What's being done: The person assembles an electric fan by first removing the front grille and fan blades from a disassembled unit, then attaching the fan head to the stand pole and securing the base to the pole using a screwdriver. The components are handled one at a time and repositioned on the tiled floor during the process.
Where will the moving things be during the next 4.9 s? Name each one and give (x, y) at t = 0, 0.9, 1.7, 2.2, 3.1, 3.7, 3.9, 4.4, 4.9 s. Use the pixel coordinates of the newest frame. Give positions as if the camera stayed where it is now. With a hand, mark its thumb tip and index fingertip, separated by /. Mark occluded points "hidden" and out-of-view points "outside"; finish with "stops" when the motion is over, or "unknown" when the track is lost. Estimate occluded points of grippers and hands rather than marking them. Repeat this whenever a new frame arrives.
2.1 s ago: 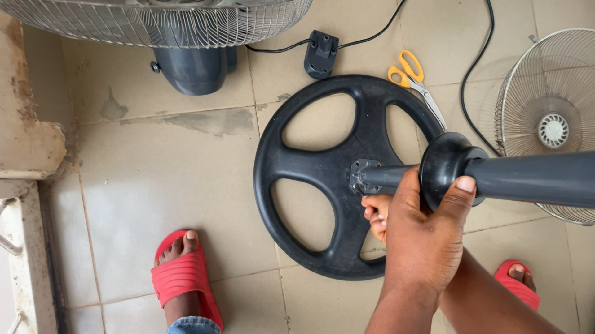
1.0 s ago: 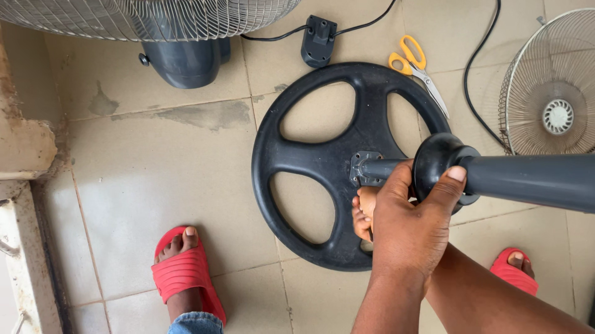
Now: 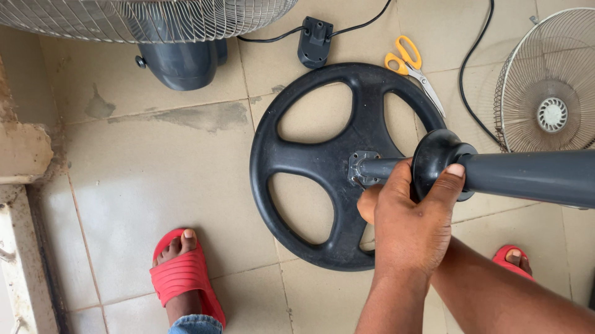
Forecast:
black round pole collar: (440, 165) (427, 171) (417, 186) stops
thin black screwdriver: (361, 185) (351, 189) (405, 258) (399, 254) hidden hidden hidden hidden (515, 292)
left hand: (460, 170)/(442, 171) (443, 177)/(419, 192) (361, 208)/(344, 194) unknown
right hand: (415, 184)/(412, 193) (383, 186)/(370, 193) (367, 212)/(377, 229) (336, 230)/(351, 254) unknown

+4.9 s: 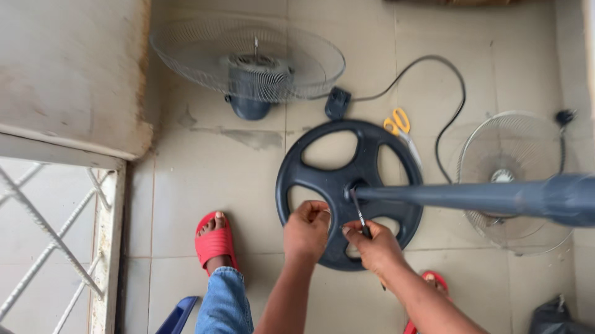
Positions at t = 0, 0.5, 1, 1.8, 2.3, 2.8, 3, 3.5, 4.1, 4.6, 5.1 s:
black round pole collar: (354, 193) (331, 191) (339, 199) (379, 187) (400, 200) (399, 197) (397, 196) (393, 181) (380, 175) (390, 168) (395, 170)
thin black screwdriver: (363, 225) (349, 226) (357, 233) (348, 226) (351, 223) (353, 227) (354, 231) (353, 228) (352, 225) (364, 224) (372, 221)
small metal screw: (281, 208) (334, 223) (340, 227) hidden hidden hidden hidden hidden hidden hidden hidden
left hand: (323, 214)/(322, 209) (329, 208)/(322, 182) (337, 212)/(333, 186) (377, 197)/(361, 185) (338, 212)/(325, 194) (346, 214)/(334, 191) (354, 213)/(341, 188) (384, 207)/(365, 177) (370, 201)/(361, 162) (379, 194)/(372, 163) (397, 194)/(388, 174)
right hand: (345, 231)/(345, 233) (336, 223)/(337, 226) (343, 227)/(346, 232) (377, 199)/(357, 189) (385, 208)/(376, 199) (372, 208)/(365, 201) (373, 213)/(373, 202) (377, 183)/(386, 182) (358, 198)/(356, 205) (359, 209)/(360, 211) (366, 212)/(365, 212)

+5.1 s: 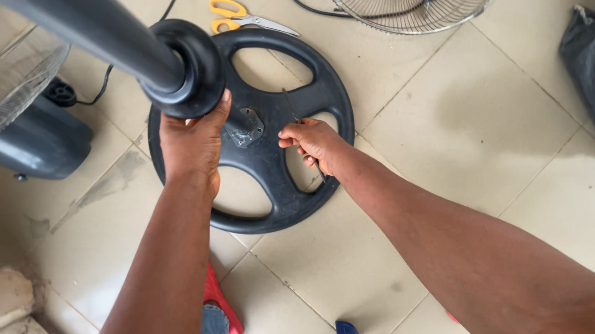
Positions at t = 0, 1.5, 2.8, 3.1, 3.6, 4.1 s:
black round pole collar: (186, 72) (233, 114) (235, 117) (235, 118) (235, 129) (242, 125)
thin black screwdriver: (304, 135) (293, 122) (285, 122) (288, 124) (283, 145) (283, 148)
left hand: (231, 97)/(199, 85) (264, 107)/(242, 97) (269, 125)/(246, 109) (270, 125)/(246, 108) (265, 143)/(245, 123) (259, 137)/(244, 116)
right hand: (282, 136)/(285, 136) (284, 127)/(287, 132) (277, 130)/(282, 136) (278, 132)/(282, 134) (285, 156)/(282, 156) (283, 161)/(284, 151)

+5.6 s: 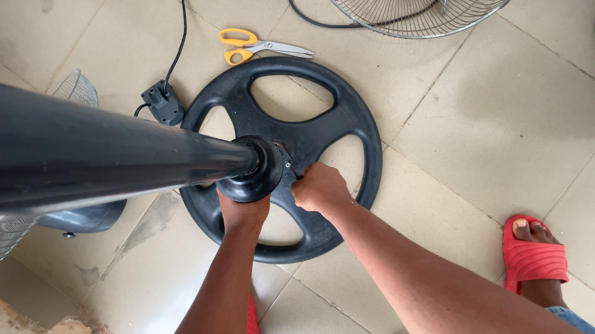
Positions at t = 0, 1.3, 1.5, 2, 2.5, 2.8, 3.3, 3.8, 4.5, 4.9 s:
left hand: (272, 178)/(263, 165) (270, 182)/(259, 167) (271, 182)/(259, 167) (269, 184)/(257, 170) (269, 185)/(256, 170) (269, 185)/(253, 170) (269, 186)/(254, 169) (268, 187)/(254, 171) (276, 191)/(222, 169) (267, 149)/(221, 153)
right hand: (301, 190)/(307, 199) (299, 180)/(289, 187) (286, 174)/(284, 184) (298, 176)/(292, 177) (297, 178)/(298, 192) (298, 175)/(288, 180) (297, 176)/(295, 190) (293, 177)/(292, 192) (288, 175)/(288, 181) (300, 182)/(297, 189)

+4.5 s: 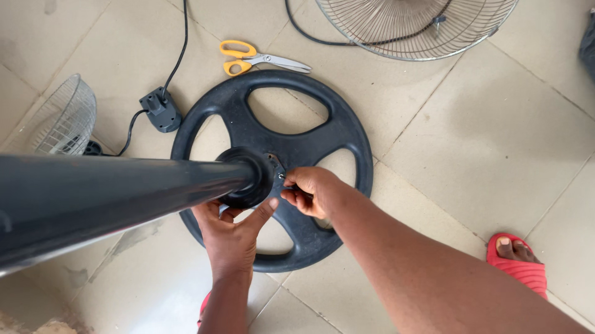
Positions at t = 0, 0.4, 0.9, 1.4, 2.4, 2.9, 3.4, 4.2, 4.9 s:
black round pole collar: (248, 178) (257, 173) (246, 167) (251, 170) (252, 171) (251, 172) (252, 171) (253, 169) (257, 170)
left hand: (276, 200)/(223, 177) (268, 158)/(221, 160) (259, 151)/(215, 143) (259, 154)/(224, 148) stops
right hand: (286, 183)/(287, 189) (298, 190)/(295, 198) (292, 189)/(295, 197) (288, 184)/(286, 193) (293, 182)/(292, 182) (301, 191)/(302, 197) (297, 192)/(300, 197) (300, 193)/(304, 193) (290, 188)/(295, 188)

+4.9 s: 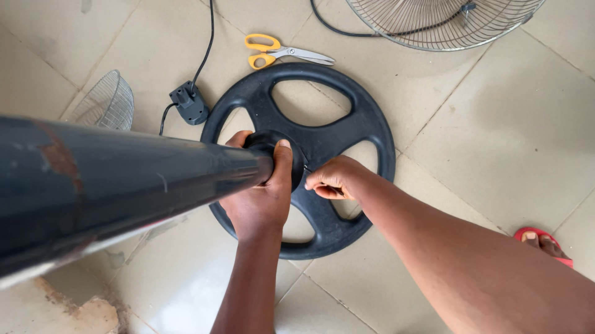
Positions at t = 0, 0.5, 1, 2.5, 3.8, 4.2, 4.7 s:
black round pole collar: (277, 160) (276, 162) (269, 169) (249, 169) (267, 171) (275, 165) (275, 165)
thin black screwdriver: (310, 173) hidden hidden (325, 197) (329, 216) (328, 222) (301, 330)
black wheel-shaped fan base: (298, 161) (298, 161) (298, 161) (284, 165) (283, 171) stops
dark grey fan pole: (135, 183) (135, 183) (135, 183) (105, 185) (96, 177) stops
left hand: (283, 145)/(248, 137) (285, 148)/(248, 138) (281, 152)/(247, 141) (263, 172)/(248, 131) (271, 206)/(238, 184) (276, 214)/(238, 189) outside/(245, 315)
right hand: (307, 181)/(311, 181) (316, 180)/(316, 193) (301, 184)/(304, 194) (307, 184)/(311, 191) (300, 190)/(301, 194) (296, 199)/(300, 204) (246, 315)/(256, 304)

